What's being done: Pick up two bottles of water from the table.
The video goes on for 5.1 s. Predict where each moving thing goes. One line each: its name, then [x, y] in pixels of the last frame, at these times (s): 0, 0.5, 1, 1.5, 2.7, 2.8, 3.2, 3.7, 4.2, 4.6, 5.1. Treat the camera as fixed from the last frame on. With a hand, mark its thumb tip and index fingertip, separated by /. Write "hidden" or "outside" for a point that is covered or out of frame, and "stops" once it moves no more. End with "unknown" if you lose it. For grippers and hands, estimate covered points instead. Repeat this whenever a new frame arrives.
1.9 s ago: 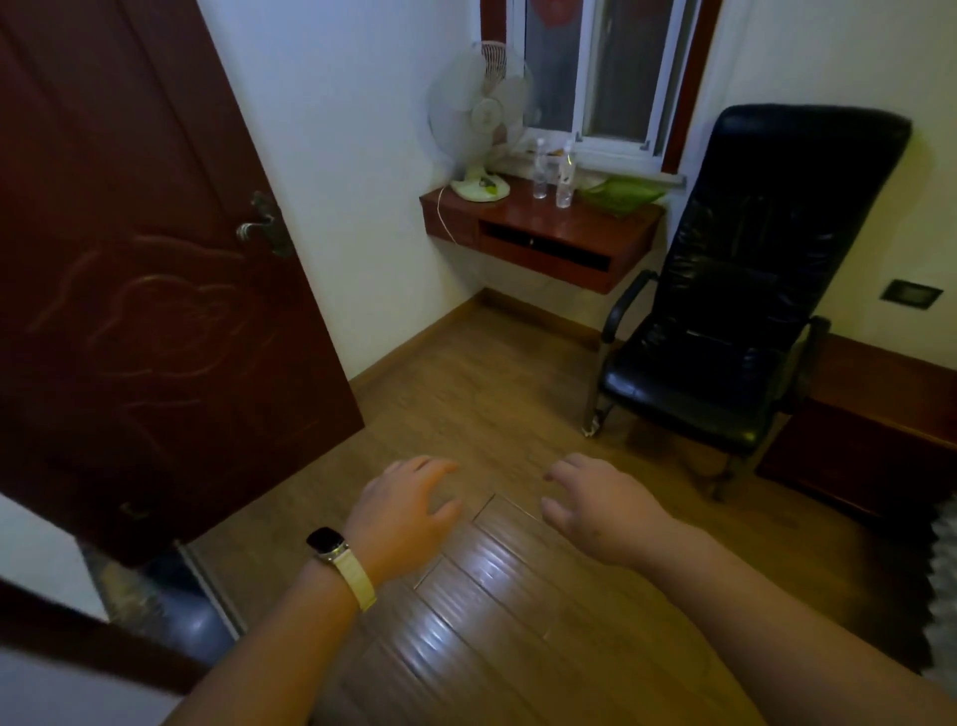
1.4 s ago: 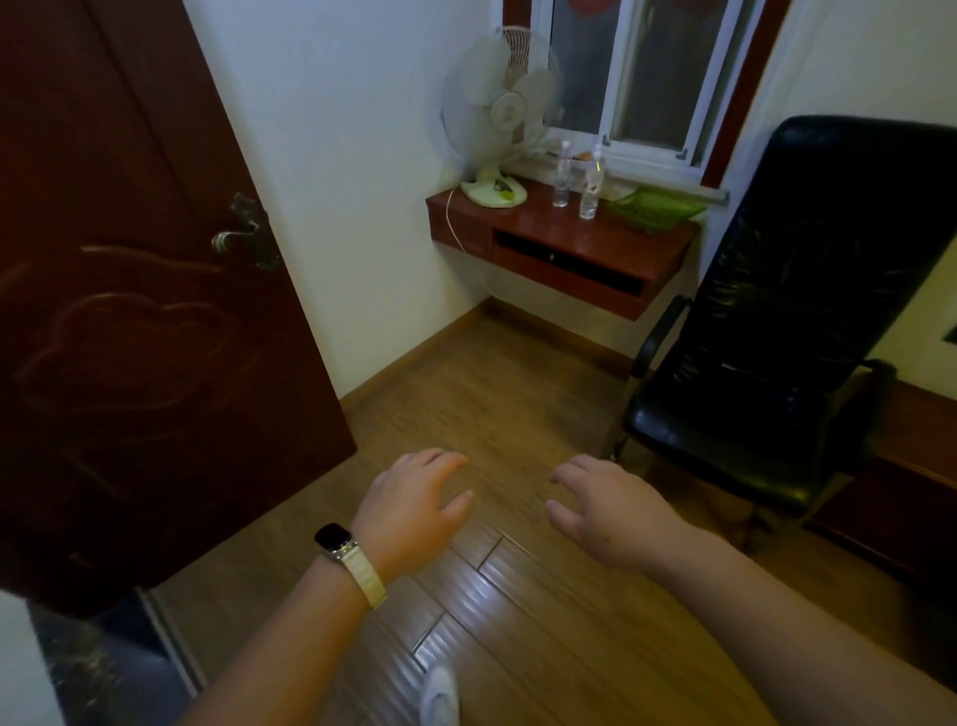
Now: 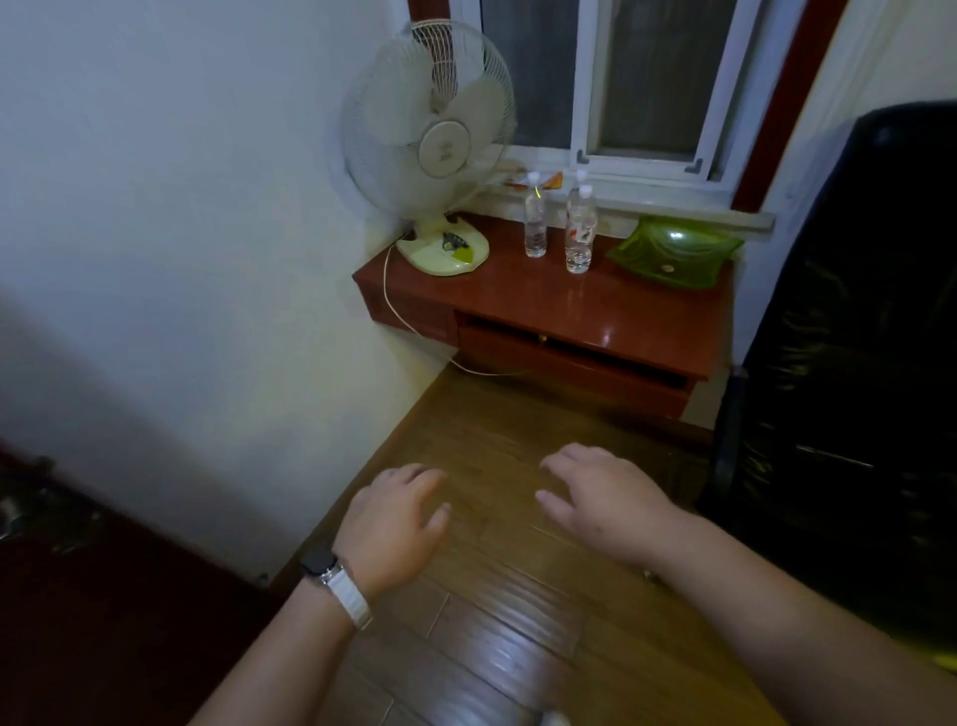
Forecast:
clear water bottle with white cap and red-white label: [580, 232] [580, 232] [580, 232] [580, 232] [583, 233] [580, 232] [553, 233] [542, 233] [541, 231] [546, 209] [591, 221]
clear water bottle with white cap and red-white label: [577, 202] [577, 202] [577, 202] [577, 202] [577, 202] [577, 202] [577, 202] [578, 204] [583, 196] [588, 187] [614, 213]
left hand: [451, 499]/[449, 464] [451, 373]/[453, 352] [453, 275]/[461, 266] [503, 247]/[509, 240] [589, 230]/[585, 220] [585, 230]/[581, 220] [560, 227]/[553, 218] [549, 224]/[540, 223] [546, 223]/[541, 218] [545, 199]/[549, 192] [583, 212]/[599, 205]
right hand: [531, 489]/[532, 455] [507, 365]/[513, 352] [500, 272]/[514, 269] [538, 238]/[551, 239] [600, 221]/[608, 223] [601, 220]/[608, 221] [574, 215]/[598, 213] [567, 218]/[582, 209] [573, 211]/[590, 201] [577, 201]/[595, 194] [606, 220]/[638, 219]

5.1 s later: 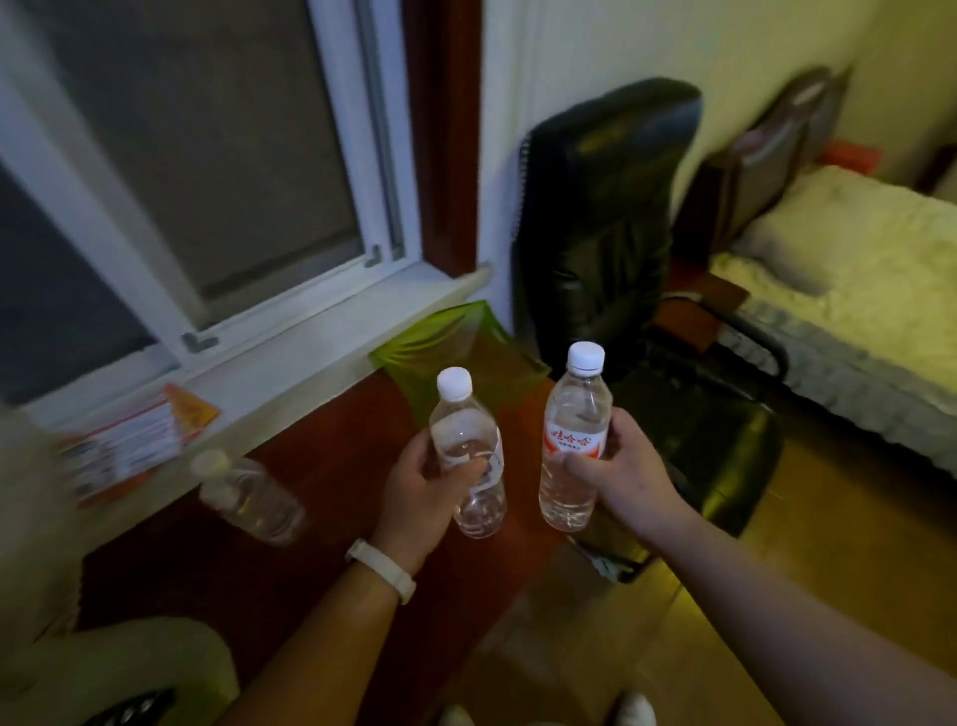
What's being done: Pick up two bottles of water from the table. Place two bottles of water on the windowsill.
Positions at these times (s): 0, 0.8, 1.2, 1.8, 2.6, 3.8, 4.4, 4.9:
clear water bottle with white cap and red-white label: [468, 455] outside outside outside outside outside outside outside
clear water bottle with white cap and red-white label: [574, 439] outside outside outside outside outside outside outside
left hand: [483, 466]/[468, 429] outside outside outside outside outside outside outside
right hand: [552, 452]/[578, 410] outside outside outside outside outside outside outside

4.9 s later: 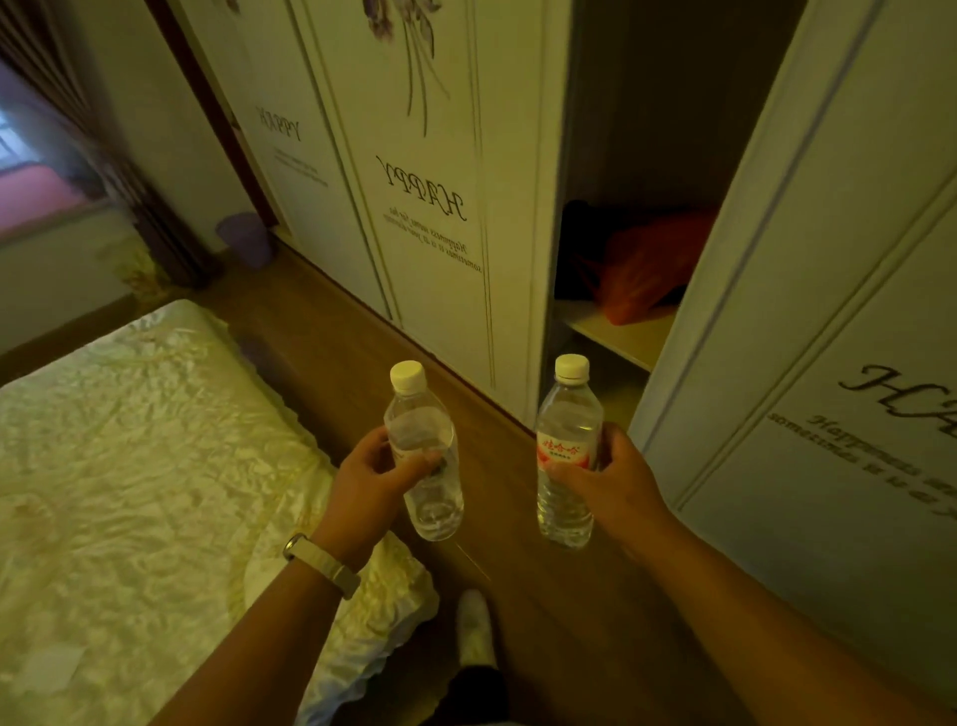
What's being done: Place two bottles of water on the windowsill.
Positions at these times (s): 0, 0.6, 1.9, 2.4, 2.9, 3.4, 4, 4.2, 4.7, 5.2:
clear water bottle with white cap and red-white label: [423, 452] [365, 297] [260, 176] [215, 165] [156, 133] [146, 121] [100, 115] [82, 124] outside outside
clear water bottle with white cap and red-white label: [568, 452] [449, 287] [324, 170] [276, 163] [218, 125] [197, 119] [151, 105] [129, 111] [45, 99] outside
left hand: [438, 457]/[422, 427] [372, 295]/[364, 281] [265, 172]/[253, 168] [220, 158]/[211, 163] [161, 126]/[155, 133] [151, 117]/[143, 121] [105, 110]/[96, 116] [85, 121]/[77, 123] [4, 107]/outside outside
right hand: [545, 463]/[571, 423] [435, 296]/[450, 274] [316, 174]/[319, 164] [269, 167]/[272, 156] [211, 128]/[215, 120] [188, 119]/[195, 115] [147, 109]/[147, 101] [124, 116]/[124, 107] [39, 103]/[38, 96] outside

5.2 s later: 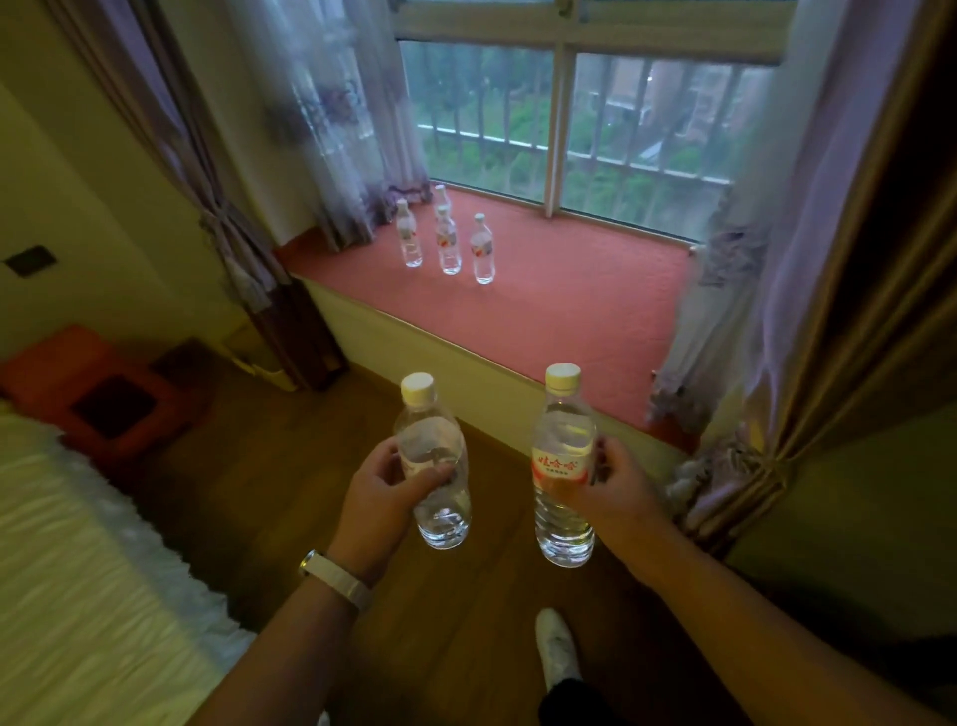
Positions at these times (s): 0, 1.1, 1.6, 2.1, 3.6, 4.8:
clear water bottle with white cap and red-white label: [432, 463] [309, 262] [310, 212] [362, 211] [419, 245] [415, 250]
clear water bottle with white cap and red-white label: [564, 467] [388, 250] [383, 212] [410, 220] [448, 251] [443, 251]
left hand: [453, 472]/[434, 440] [319, 264]/[309, 254] [318, 218]/[311, 205] [369, 213]/[362, 207] [420, 254]/[418, 243] [383, 202]/[395, 203]
right hand: [543, 478]/[565, 443] [380, 266]/[392, 246] [373, 226]/[388, 213] [400, 231]/[414, 223] [438, 260]/[453, 250] [411, 208]/[430, 218]

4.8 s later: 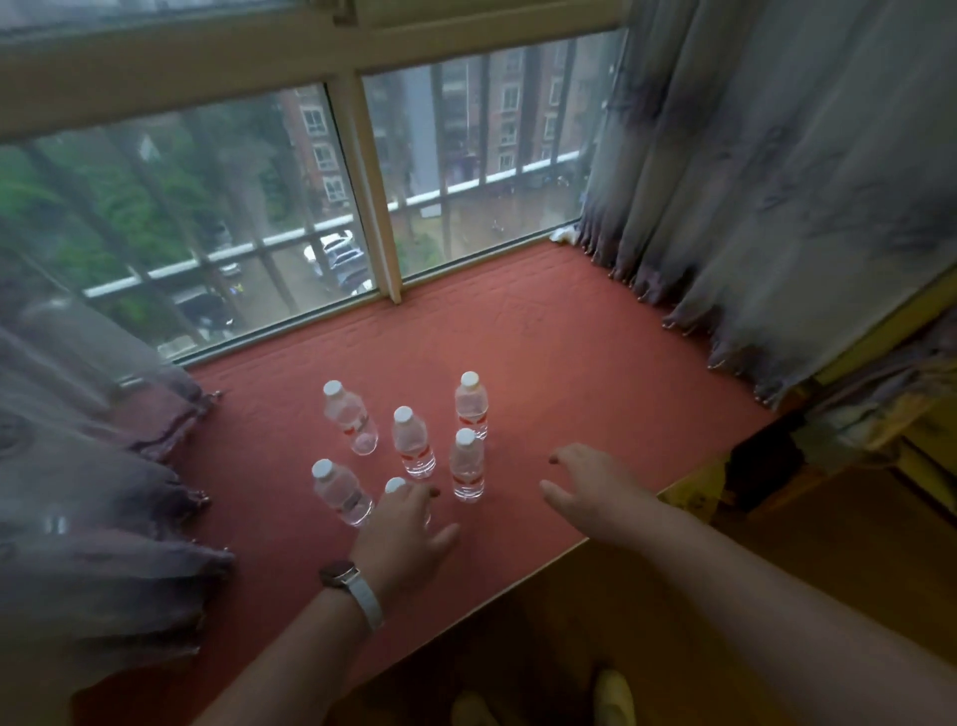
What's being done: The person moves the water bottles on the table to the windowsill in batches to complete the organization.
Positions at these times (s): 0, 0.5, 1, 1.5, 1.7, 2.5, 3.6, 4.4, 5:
left hand: [462, 522]/[444, 496] [705, 548]/[675, 493] outside outside outside outside outside unknown
right hand: [539, 480]/[547, 458] [805, 558]/[796, 529] outside outside outside outside outside unknown

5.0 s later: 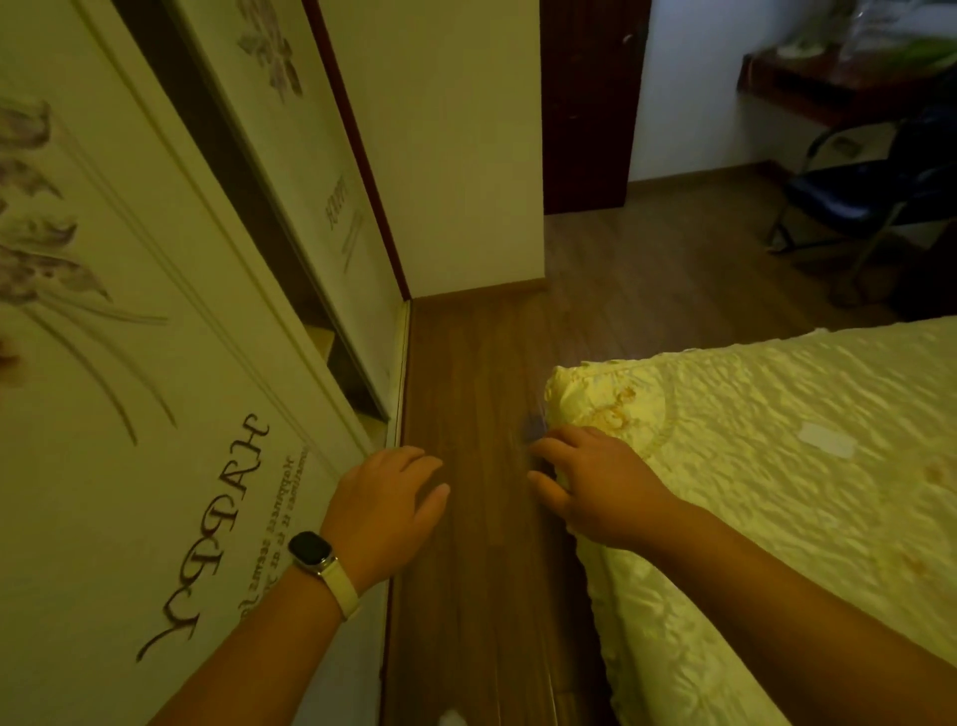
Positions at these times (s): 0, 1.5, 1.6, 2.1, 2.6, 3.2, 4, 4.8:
left hand: [449, 483]/[441, 461] [475, 183]/[477, 183] [482, 172]/[483, 171] [495, 152]/[497, 151] [510, 118]/[514, 118] [581, 97]/[586, 97] [642, 70]/[647, 69] [672, 43]/[677, 43]
right hand: [529, 475]/[531, 448] [503, 191]/[510, 190] [510, 178]/[516, 177] [518, 149]/[525, 148] [522, 121]/[533, 121] [597, 101]/[607, 103] [663, 69]/[671, 71] [690, 40]/[698, 42]

